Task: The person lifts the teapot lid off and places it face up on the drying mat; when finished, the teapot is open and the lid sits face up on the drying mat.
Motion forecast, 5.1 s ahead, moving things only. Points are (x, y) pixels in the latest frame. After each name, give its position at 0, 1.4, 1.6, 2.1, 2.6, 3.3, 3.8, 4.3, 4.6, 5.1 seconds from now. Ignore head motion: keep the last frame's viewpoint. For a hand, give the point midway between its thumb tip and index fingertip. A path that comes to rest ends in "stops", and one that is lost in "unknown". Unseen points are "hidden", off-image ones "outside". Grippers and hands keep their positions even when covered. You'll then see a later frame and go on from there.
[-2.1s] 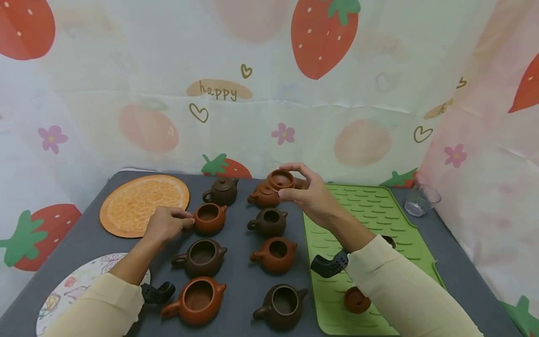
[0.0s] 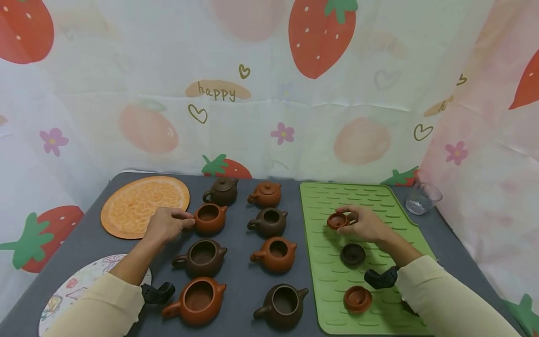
red clay teapot lid: (338, 221) (336, 233) (339, 228) stops
left hand: (196, 217) (197, 212) (197, 202) (214, 187) (233, 181) (252, 182) (258, 184) (256, 190) stops
right hand: (328, 216) (332, 218) (334, 210) (331, 194) (316, 182) (285, 177) (272, 180) (266, 181) (267, 183) (262, 184)

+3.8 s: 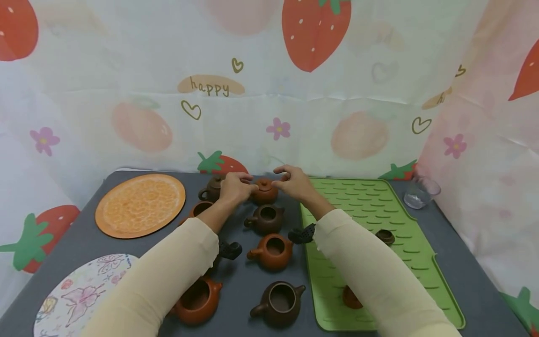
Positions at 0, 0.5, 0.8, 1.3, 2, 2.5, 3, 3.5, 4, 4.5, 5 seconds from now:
small red clay teapot lid: (264, 185) (262, 186) (263, 185) (261, 185) (264, 178) (275, 169) (286, 163) (298, 160) (315, 160) (333, 165) (349, 177)
right hand: (269, 177) (263, 178) (263, 179) (259, 181) (264, 175) (275, 169) (286, 161) (297, 152) (307, 159) (323, 164) (337, 176)

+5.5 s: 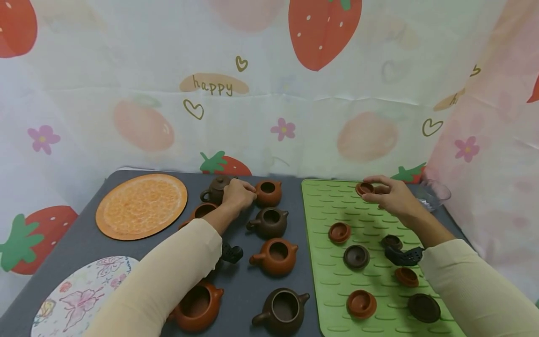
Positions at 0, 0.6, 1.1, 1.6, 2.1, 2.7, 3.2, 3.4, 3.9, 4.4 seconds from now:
small red clay teapot lid: (365, 189) (374, 201) (380, 212) (380, 219) stops
left hand: (255, 192) (255, 192) (255, 192) (255, 192) (255, 192) (251, 186) (244, 179) (242, 176) (221, 169) (208, 179)
right hand: (352, 186) (360, 197) (365, 209) (367, 216) (366, 215) (375, 200) (366, 186) (359, 182) (343, 175) (327, 171)

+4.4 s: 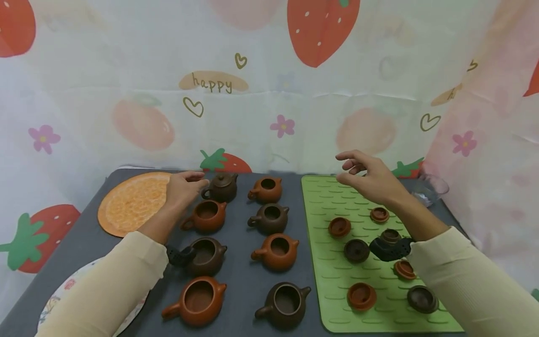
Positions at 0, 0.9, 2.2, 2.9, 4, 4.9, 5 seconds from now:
dark brown teapot lid: (222, 180) (222, 180) (222, 180) (220, 180) (218, 177) (219, 166) (221, 165)
left hand: (208, 176) (212, 186) stops
right hand: (327, 167) (275, 160) (229, 174) (223, 175) (218, 174) (226, 167) (227, 167)

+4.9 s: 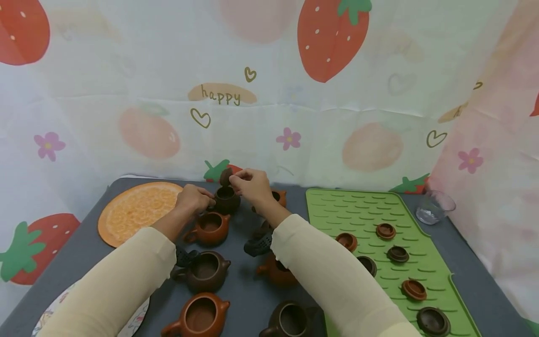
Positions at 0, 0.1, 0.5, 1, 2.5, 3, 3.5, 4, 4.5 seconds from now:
dark brown teapot lid: (226, 177) (227, 176) (235, 171) (246, 168) (308, 169) (332, 182) (341, 193) (345, 208) (348, 220)
right hand: (231, 177) (232, 177) (239, 169) (247, 165) (303, 168) (325, 179) (333, 191) (338, 204) (338, 213)

